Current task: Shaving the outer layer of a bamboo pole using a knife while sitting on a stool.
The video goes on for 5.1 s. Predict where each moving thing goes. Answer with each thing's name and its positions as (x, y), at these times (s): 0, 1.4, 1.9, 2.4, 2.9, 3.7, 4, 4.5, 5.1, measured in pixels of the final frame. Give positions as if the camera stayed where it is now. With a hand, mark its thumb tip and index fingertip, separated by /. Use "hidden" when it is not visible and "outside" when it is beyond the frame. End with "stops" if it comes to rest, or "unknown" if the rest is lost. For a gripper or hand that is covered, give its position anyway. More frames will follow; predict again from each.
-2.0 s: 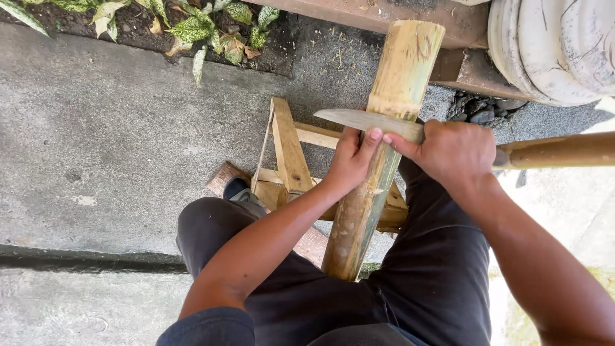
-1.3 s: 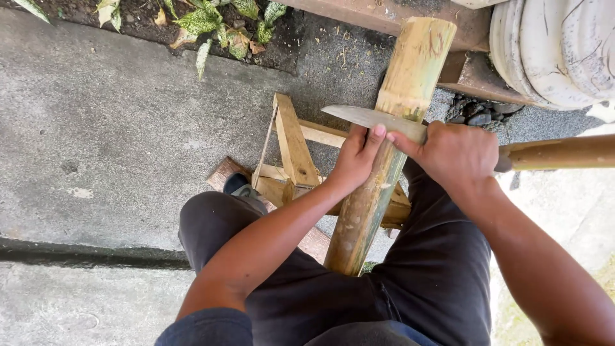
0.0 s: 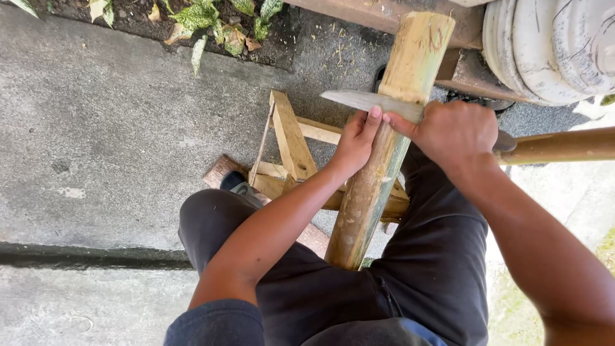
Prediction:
steel knife with dark handle: (417, 114) (428, 77) (488, 135) (449, 127) (445, 118) (449, 115) (446, 116) (441, 116) (447, 110)
short, partly shaved bamboo pole: (386, 147) (389, 144) (394, 167) (429, 161) (430, 152) (442, 147) (440, 147) (444, 145) (439, 145)
left hand: (375, 110)/(387, 116) (383, 71)/(393, 71) (446, 120)/(401, 86) (442, 130)/(410, 78) (460, 119)/(410, 72) (471, 128)/(423, 72) (465, 124)/(422, 73) (471, 123)/(428, 73) (459, 120)/(431, 79)
right hand: (388, 124)/(439, 135) (400, 83)/(449, 102) (455, 153)/(450, 165) (447, 132)/(456, 139) (436, 131)/(453, 129) (443, 128)/(454, 125) (439, 126)/(454, 124) (435, 128)/(447, 129) (439, 124)/(453, 123)

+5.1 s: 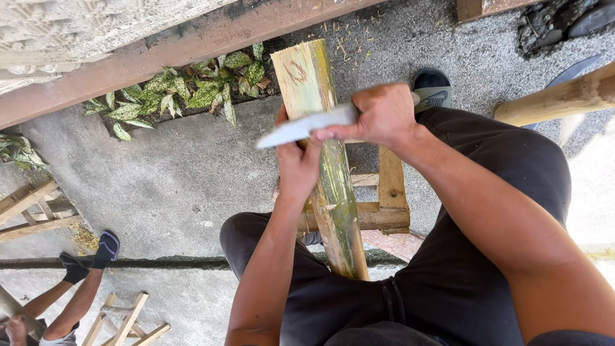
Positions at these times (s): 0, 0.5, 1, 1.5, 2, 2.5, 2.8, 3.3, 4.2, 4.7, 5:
steel knife with dark handle: (338, 116) (342, 119) (342, 121) (341, 121) (341, 120) (336, 113) (333, 107) (336, 108) (337, 111) (347, 116) (349, 107)
short, partly shaved bamboo pole: (326, 166) (328, 164) (329, 162) (329, 160) (329, 158) (325, 158) (324, 163) (324, 156) (331, 166) (341, 157) (341, 157)
left hand: (330, 135)/(293, 104) (325, 135)/(285, 106) (316, 130)/(281, 105) (328, 136)/(283, 101) (332, 135)/(285, 99) (324, 126)/(286, 99) (314, 116)/(298, 109) (321, 123)/(287, 102) (319, 124)/(294, 112) (357, 131)/(290, 63) (362, 122)/(292, 91)
right hand: (323, 142)/(368, 119) (326, 139)/(371, 119) (328, 145)/(369, 119) (326, 142)/(368, 121) (325, 148)/(369, 124) (321, 138)/(364, 117) (316, 131)/(364, 113) (320, 134)/(369, 115) (321, 134)/(366, 116) (335, 128)/(368, 112) (339, 120)/(369, 108)

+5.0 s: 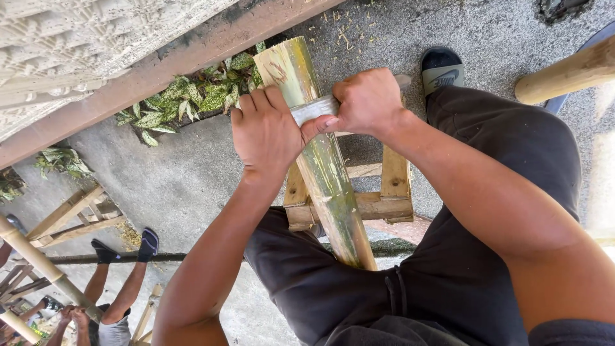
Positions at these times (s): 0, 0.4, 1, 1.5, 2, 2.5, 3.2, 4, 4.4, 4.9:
steel knife with dark handle: (325, 107) (325, 105) (325, 105) (325, 98) (324, 96) (325, 97) (324, 85) (321, 70) (314, 64) (311, 58)
left hand: (335, 121)/(266, 97) (336, 117)/(273, 108) (337, 117)/(276, 114) (335, 112)/(275, 111) (334, 108)/(275, 109) (336, 108)/(277, 114) (330, 92)/(278, 106) (327, 75)/(273, 92) (321, 67)/(270, 88) (318, 61)/(267, 86)
right hand: (318, 120)/(349, 105) (321, 116)/(349, 106) (320, 115)/(350, 104) (318, 110)/(349, 96) (323, 109)/(348, 96) (319, 113)/(349, 96) (322, 91)/(353, 87) (320, 77)/(348, 72) (315, 66)/(344, 65) (316, 63)/(342, 63)

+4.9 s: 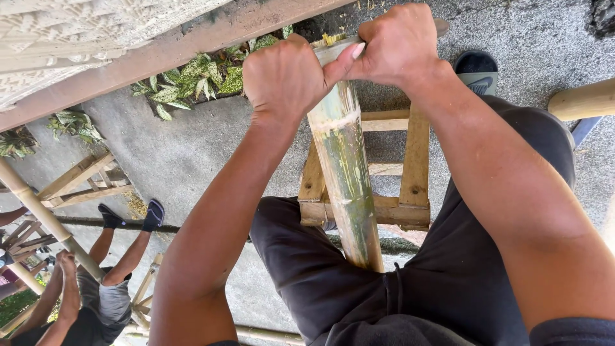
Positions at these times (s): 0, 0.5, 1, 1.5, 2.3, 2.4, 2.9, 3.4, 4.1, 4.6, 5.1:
steel knife with dark handle: (347, 48) (342, 23) (373, 106) (379, 105) (380, 107) (380, 104) (381, 102) (381, 100) (375, 59) (380, 79) (373, 65)
left hand: (356, 54)/(296, 77) (352, 19)/(288, 49) (382, 118)/(326, 131) (394, 127)/(329, 126) (396, 124)/(331, 126) (398, 122)/(330, 123) (397, 119)/(331, 121) (398, 116)/(330, 121) (389, 69)/(326, 85) (397, 92)/(330, 99) (386, 74)/(323, 88)
right hand: (351, 53)/(381, 54) (339, 26)/(362, 21) (368, 114)/(398, 105) (364, 121)/(403, 104) (382, 114)/(403, 104) (380, 114)/(401, 103) (382, 114)/(403, 100) (379, 112)/(402, 100) (374, 71)/(401, 66) (383, 92)/(405, 84) (375, 81)/(400, 71)

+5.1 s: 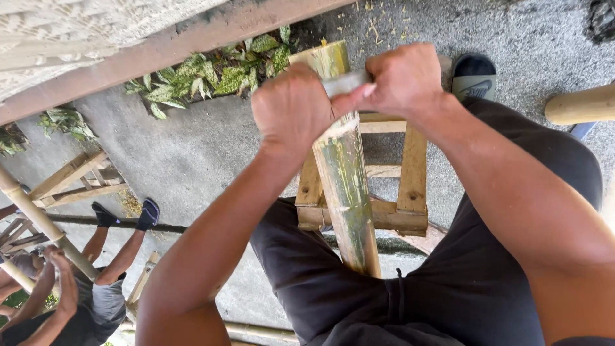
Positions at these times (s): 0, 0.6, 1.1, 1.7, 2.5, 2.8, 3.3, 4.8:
steel knife with dark handle: (353, 81) (333, 41) (384, 115) (342, 239) (357, 156) (351, 164) (352, 180) (312, 180)
short, partly shaved bamboo pole: (340, 161) (340, 161) (340, 161) (340, 161) (363, 176) (363, 168) (362, 177) (372, 169)
left hand: (364, 91)/(304, 103) (347, 41)/(281, 48) (352, 269)/(326, 235) (334, 291)/(326, 281) (374, 209)/(354, 204) (374, 207)/(353, 203) (353, 231)/(342, 223) (297, 186)/(290, 177)
right hand: (357, 95)/(380, 86) (332, 52)/(370, 58) (360, 137)/(381, 143) (331, 278)/(347, 275) (371, 193)/(377, 142) (369, 195)/(381, 146) (385, 203)/(394, 179) (333, 158)/(371, 171)

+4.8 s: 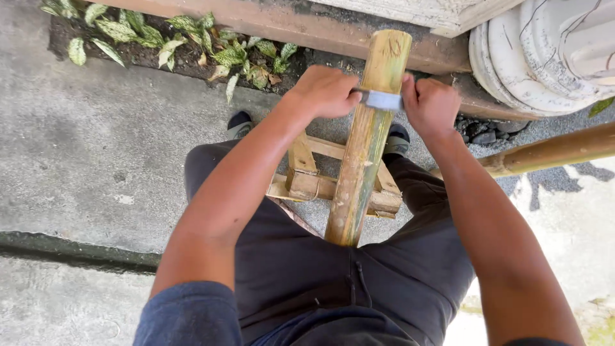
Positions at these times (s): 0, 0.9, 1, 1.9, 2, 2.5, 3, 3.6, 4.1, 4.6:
steel knife with dark handle: (370, 97) (372, 88) (372, 87) (374, 88) (374, 87) (373, 93) (375, 87) (367, 135) (374, 84) (368, 107)
left hand: (364, 92)/(346, 93) (381, 67)/(357, 83) (381, 67)/(359, 83) (389, 64)/(368, 86) (390, 64)/(369, 85) (391, 69)/(369, 90) (393, 66)/(371, 86) (385, 118)/(365, 135) (393, 62)/(371, 82) (388, 86)/(366, 107)
right hand: (406, 77)/(418, 98) (402, 69)/(405, 86) (404, 67)/(406, 84) (403, 69)/(405, 87) (403, 68)/(404, 85) (403, 74)/(405, 94) (405, 67)/(407, 85) (399, 120)/(401, 140) (403, 66)/(406, 84) (399, 90)/(403, 108)

